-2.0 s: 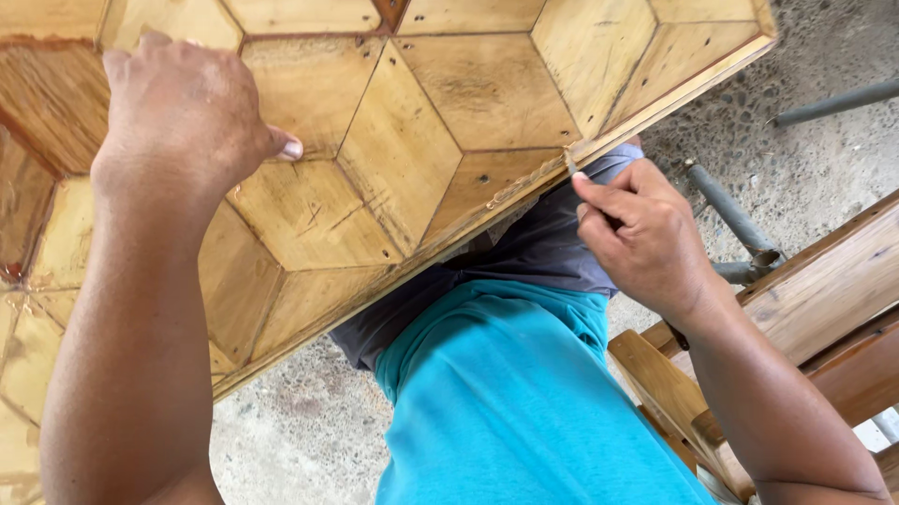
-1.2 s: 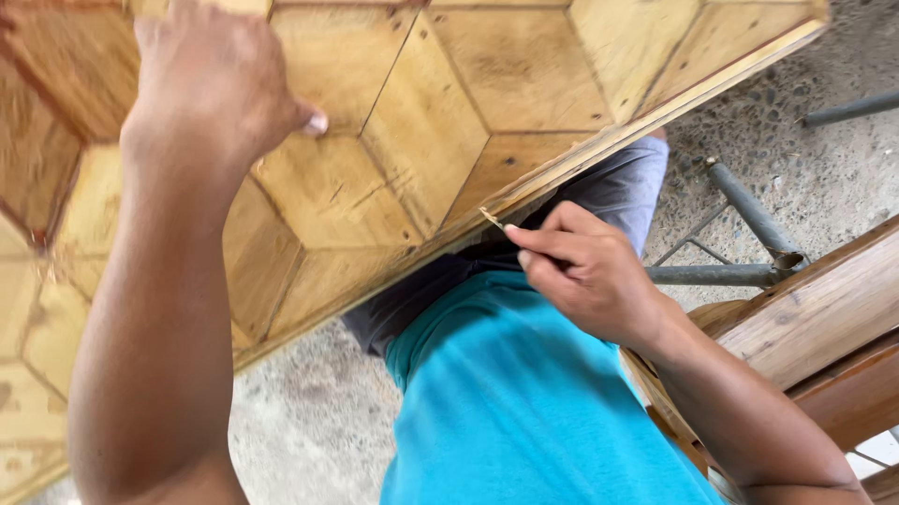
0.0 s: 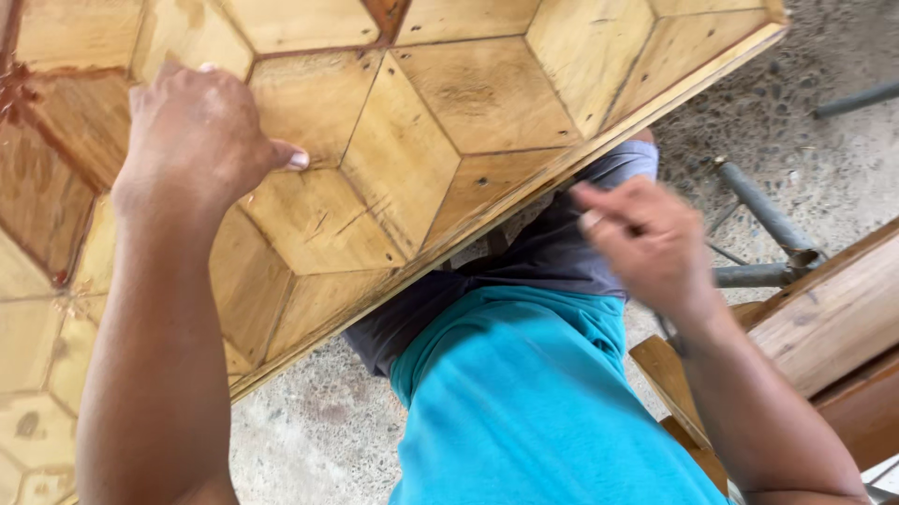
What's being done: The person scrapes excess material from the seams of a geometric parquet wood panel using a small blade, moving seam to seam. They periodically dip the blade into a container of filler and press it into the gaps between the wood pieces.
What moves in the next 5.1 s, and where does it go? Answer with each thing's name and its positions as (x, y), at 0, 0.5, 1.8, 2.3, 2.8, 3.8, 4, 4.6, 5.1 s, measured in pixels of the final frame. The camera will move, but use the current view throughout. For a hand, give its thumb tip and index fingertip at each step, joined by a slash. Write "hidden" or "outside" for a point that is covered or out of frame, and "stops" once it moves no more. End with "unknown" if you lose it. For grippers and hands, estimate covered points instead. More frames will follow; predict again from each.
narrow metal scraper blade: (632, 245) (613, 244) (511, 109) (530, 135) (529, 106) (548, 56) (562, 45) (573, 212) (536, 280)
right hand: (579, 220)/(567, 199) (584, 221)/(575, 199) (496, 174)/(460, 199) (495, 191)/(458, 213) (501, 178)/(469, 197) (522, 140)/(477, 153) (516, 139)/(487, 143) (510, 182)/(489, 172) (492, 267)/(461, 244)

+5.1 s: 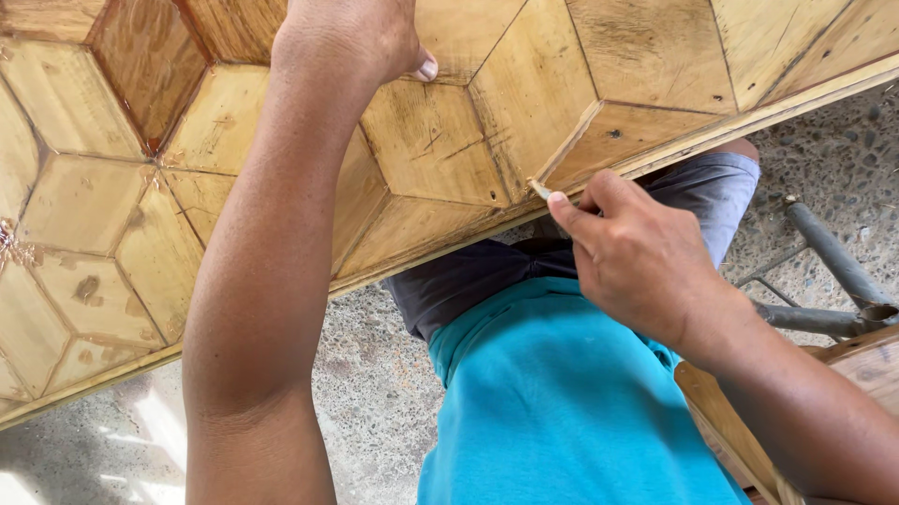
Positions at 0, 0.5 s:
narrow metal scraper blade: (632, 257) (700, 165)
left hand: (433, 77)/(387, 23) (435, 79)/(377, 1)
right hand: (584, 235)/(556, 203) (643, 153)/(624, 137)

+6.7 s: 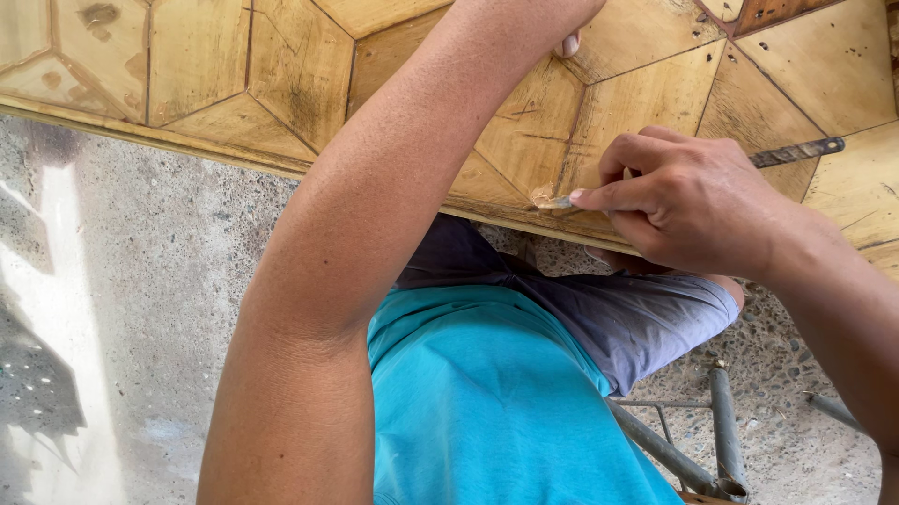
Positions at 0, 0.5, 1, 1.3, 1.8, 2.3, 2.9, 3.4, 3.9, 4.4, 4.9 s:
narrow metal scraper blade: (691, 174) (694, 150) (725, 179) outside outside outside (776, 281) (780, 284) (764, 305) (757, 296) (736, 307)
right hand: (609, 209)/(580, 207) (607, 190)/(578, 196) (664, 182)/(628, 170) outside outside outside (730, 252)/(697, 229) (713, 257)/(686, 231) (697, 268)/(681, 243) (707, 253)/(685, 229) (698, 263)/(686, 238)

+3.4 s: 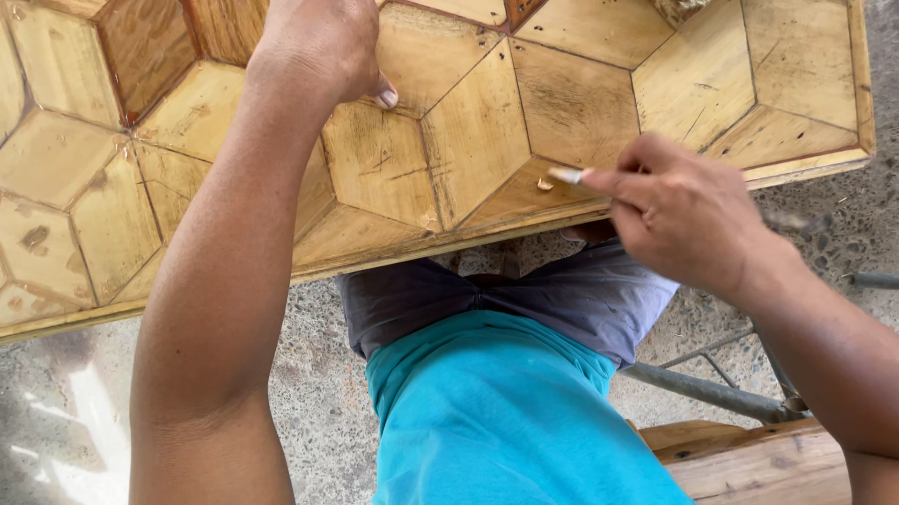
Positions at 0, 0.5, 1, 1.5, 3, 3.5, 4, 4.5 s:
narrow metal scraper blade: (681, 199) (674, 223) (664, 219) (654, 236) (668, 219) (668, 221) (700, 217) (698, 227)
left hand: (392, 106)/(350, 41) (399, 107)/(360, 26) (395, 107)/(351, 38) (395, 107)/(352, 43) (397, 110)/(341, 58) (398, 110)/(343, 60) (394, 111)/(353, 33) (392, 112)/(342, 52)
right hand: (615, 202)/(585, 190) (604, 218)/(583, 203) (604, 201)/(579, 190) (604, 214)/(584, 197) (618, 212)/(592, 201) (610, 219)/(585, 208) (627, 212)/(604, 205) (653, 218)/(631, 205)

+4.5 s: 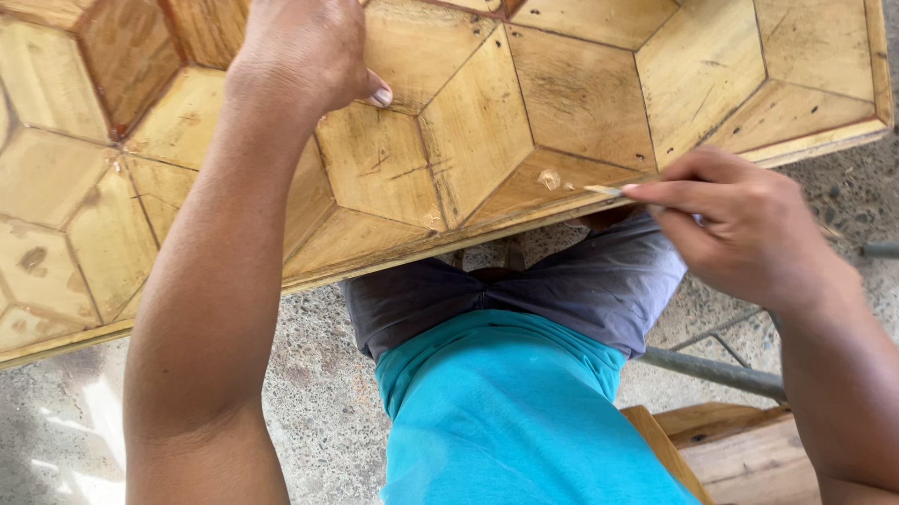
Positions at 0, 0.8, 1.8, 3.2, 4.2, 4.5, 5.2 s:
narrow metal scraper blade: (709, 210) (723, 184) outside outside outside (551, 55) (532, 50)
left hand: (387, 108)/(332, 48) (376, 108)/(320, 65) (391, 71)/(351, 37) outside outside/(321, 3) (346, 1)/(332, 6) (352, 9)/(337, 15)
right hand: (662, 203)/(639, 191) (673, 188)/(645, 180) outside outside outside (495, 27)/(480, 18) (471, 29)/(457, 35)

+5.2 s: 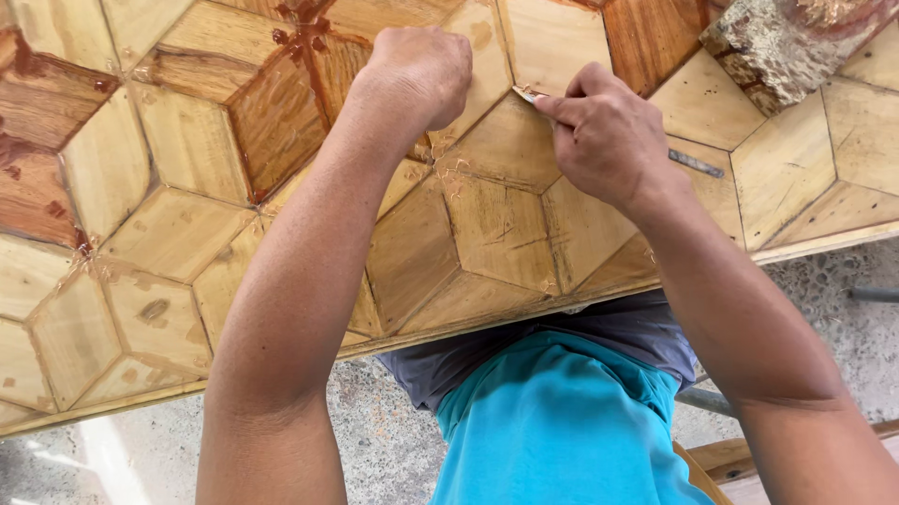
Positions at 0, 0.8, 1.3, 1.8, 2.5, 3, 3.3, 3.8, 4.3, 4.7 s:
narrow metal scraper blade: (621, 133) (659, 149) (685, 157) (702, 158) (617, 66) outside outside (639, 3) outside outside
left hand: (454, 86)/(436, 89) (460, 86)/(434, 98) (447, 101)/(433, 106) (451, 90)/(431, 105) (449, 86)/(434, 106) (435, 106)/(433, 113) (436, 111)/(433, 108) (448, 95)/(430, 100) (446, 93)/(435, 110) (444, 98)/(436, 110)
right hand: (567, 113)/(549, 114) (604, 125)/(580, 122) (623, 127)/(604, 125) (641, 140)/(616, 135) (554, 89)/(535, 88) (537, 42)/(517, 68) (552, 47)/(536, 82) (633, 79)/(606, 94) (559, 32)/(539, 57) (615, 56)/(598, 89)

